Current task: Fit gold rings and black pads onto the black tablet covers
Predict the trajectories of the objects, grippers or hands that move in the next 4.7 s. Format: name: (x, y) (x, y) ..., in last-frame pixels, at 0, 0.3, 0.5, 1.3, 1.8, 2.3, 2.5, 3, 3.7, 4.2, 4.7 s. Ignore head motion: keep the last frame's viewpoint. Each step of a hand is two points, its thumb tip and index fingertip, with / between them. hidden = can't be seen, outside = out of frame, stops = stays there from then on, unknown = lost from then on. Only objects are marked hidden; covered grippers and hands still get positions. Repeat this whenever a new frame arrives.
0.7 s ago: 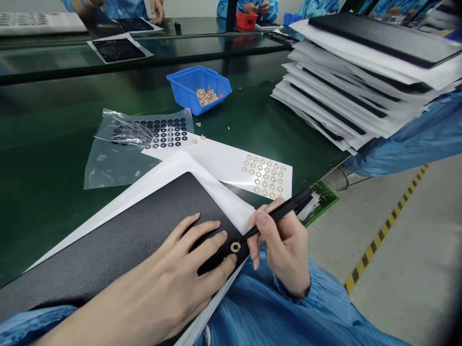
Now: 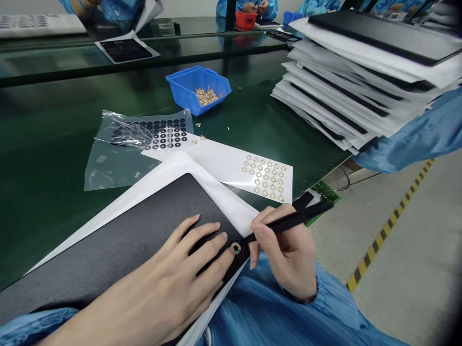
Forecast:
black tweezers: (287, 222) (298, 227) (297, 231) (241, 11) (151, 55) (142, 134) (145, 130) (129, 116) (130, 128) (130, 118) (173, 136)
clear plastic sheet of black pads: (137, 147) (137, 147) (137, 147) (137, 147) (145, 149) (137, 151) (133, 145) (124, 135) (126, 137) (127, 137) (113, 137)
small gold ring: (235, 248) (236, 248) (236, 247) (204, 79) hidden hidden hidden hidden hidden hidden hidden
left hand: (217, 281)/(236, 255) (223, 275)/(240, 250) (225, 274)/(240, 250) (195, 226)/(203, 213) (115, 144)/(108, 151) (120, 138)/(127, 144) (107, 127)/(122, 138) (107, 123)/(115, 126) (104, 122)/(110, 126) (110, 126)/(113, 128) unknown
right hand: (254, 227)/(258, 235) (264, 233)/(265, 233) (261, 234)/(263, 235) (218, 32)/(216, 45) (154, 75)/(155, 80) (140, 146)/(148, 140) (141, 141)/(150, 140) (121, 123)/(127, 121) (119, 133)/(126, 133) (123, 128)/(129, 130) (167, 162)/(174, 164)

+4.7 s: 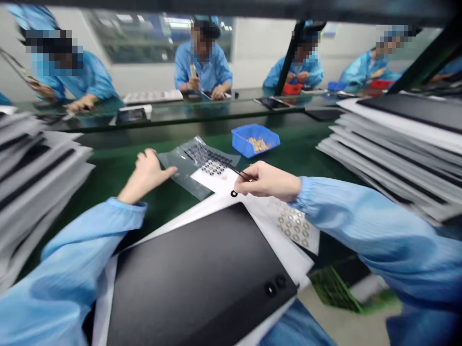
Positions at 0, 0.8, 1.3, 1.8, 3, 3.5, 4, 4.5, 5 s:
black tweezers: (243, 175) (298, 259) (291, 270) (369, 285) (345, 280) (342, 276) (340, 269) (252, 170) (213, 164)
small black ring pad: (234, 193) (281, 282) (280, 284) (285, 285) (279, 279) (280, 279) (280, 278) (279, 283) (279, 283)
right hand: (233, 191)/(239, 194) (292, 288)/(294, 288) (292, 287)/(308, 293) (335, 264)/(311, 284) (291, 272)/(303, 283) (291, 268)/(300, 280) (292, 276)/(297, 280) (229, 183)/(238, 186) (202, 179)/(208, 179)

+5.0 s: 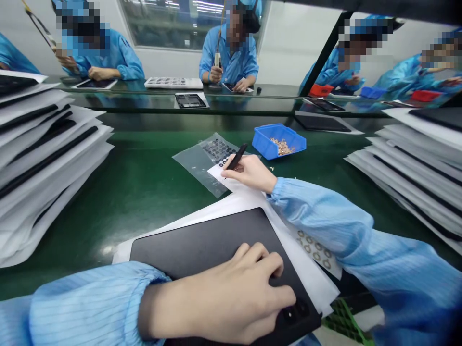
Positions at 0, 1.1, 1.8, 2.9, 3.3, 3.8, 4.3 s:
black tweezers: (235, 161) (287, 235) (302, 226) (339, 221) (320, 205) (296, 172) (284, 186)
black tablet cover with white liner: (220, 274) (222, 290) (217, 285) (231, 285) (242, 275) (116, 160) (130, 188)
small black ring pad: (302, 309) (302, 309) (300, 283) (343, 268) hidden hidden hidden
left hand: (275, 306)/(281, 304) (233, 197)/(228, 199) (232, 193)/(226, 203) (234, 189)/(226, 202) (234, 190)/(230, 200) (105, 117)/(108, 129) (116, 157)/(111, 156)
right hand: (221, 175)/(227, 176) (274, 247)/(286, 249) (285, 253)/(290, 238) (312, 238)/(288, 229) (300, 219)/(291, 220) (279, 175)/(280, 189) (266, 189)/(273, 201)

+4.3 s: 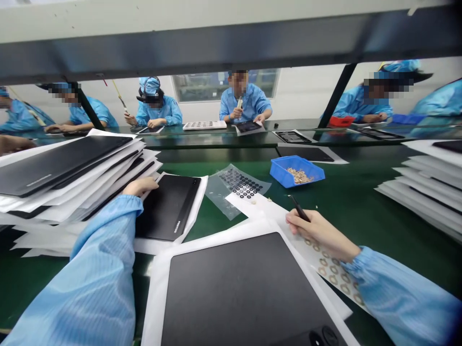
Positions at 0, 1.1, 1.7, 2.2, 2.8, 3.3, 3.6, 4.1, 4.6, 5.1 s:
black tweezers: (301, 212) (246, 164) (257, 166) (267, 182) (265, 186) (270, 180) (270, 180) (317, 180) (375, 268) (364, 265)
black tablet cover with white liner: (167, 208) (178, 208) (169, 206) (163, 204) stops
left hand: (163, 183)/(159, 182) (207, 175)/(205, 172) (202, 172)/(200, 170) (244, 206)/(244, 201) (242, 215)/(249, 209) (242, 215)/(247, 210) (241, 214)/(246, 210) (243, 214)/(245, 204) (327, 282)/(327, 280) (326, 284)/(323, 283)
right hand: (283, 215)/(292, 227) (243, 167)/(245, 165) (254, 172)/(256, 170) (255, 188)/(265, 192) (255, 192)/(261, 195) (266, 185)/(269, 186) (268, 186)/(271, 184) (301, 183)/(303, 202) (348, 257)/(351, 264) (341, 255)/(347, 264)

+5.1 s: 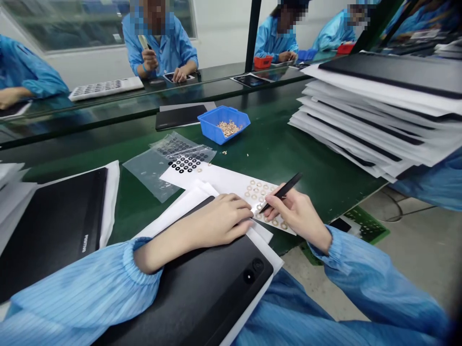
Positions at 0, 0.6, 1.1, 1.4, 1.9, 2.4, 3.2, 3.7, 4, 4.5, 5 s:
black tweezers: (279, 195) (293, 235) (300, 238) (303, 238) (308, 243) (319, 249) (307, 154) (216, 93) (186, 160) stops
clear plastic sheet of black pads: (168, 163) (168, 163) (168, 163) (168, 163) (168, 163) (168, 163) (168, 163) (168, 163) (168, 163) (165, 162) (166, 152)
small gold ring: hidden (258, 264) (260, 266) (261, 267) (260, 266) (263, 263) (260, 192) hidden hidden hidden hidden
left hand: (255, 226)/(256, 223) (239, 272)/(253, 254) (233, 290)/(258, 281) (234, 291)/(257, 282) (240, 290)/(256, 272) (246, 288)/(263, 268) (235, 272)/(244, 261) (229, 262)/(233, 258) (162, 184)/(158, 191) (155, 176)/(158, 189) (167, 160)/(172, 164)
right hand: (263, 195)/(270, 199) (276, 231)/(278, 240) (279, 235)/(283, 247) (278, 235)/(283, 248) (275, 244)/(280, 255) (287, 247)/(286, 251) (268, 161)/(273, 171) (214, 109)/(212, 112) (187, 169)/(190, 170) (182, 166)/(190, 169) (182, 163)/(187, 163)

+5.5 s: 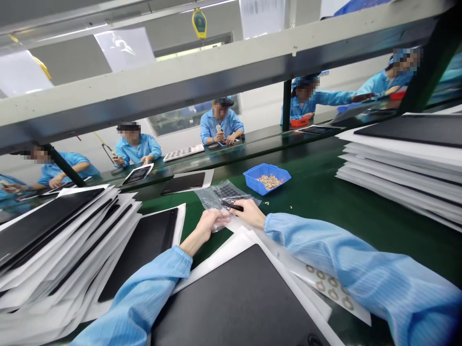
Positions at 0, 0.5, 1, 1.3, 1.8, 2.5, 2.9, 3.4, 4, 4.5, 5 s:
black tweezers: (232, 206) (233, 207) (240, 196) (274, 241) (336, 315) (348, 326) outside (386, 344) (388, 345) outside (236, 204)
small black ring pad: hidden hidden hidden (270, 264) (317, 345) (317, 343) outside (317, 345) stops
left hand: (224, 205)/(226, 208) (225, 206)/(226, 208) (223, 217)/(222, 222) (217, 241)/(202, 251) (276, 325)/(258, 333) (280, 327)/(271, 340) outside outside outside outside/(304, 340) outside
right hand: (231, 210)/(233, 215) (231, 211)/(236, 218) (234, 206)/(240, 211) (268, 262)/(271, 267) (316, 337)/outside (325, 319)/outside (343, 323)/(349, 345) (335, 317)/(349, 344) (334, 317)/(345, 342) (333, 324)/(343, 342) (224, 215)/(232, 217)

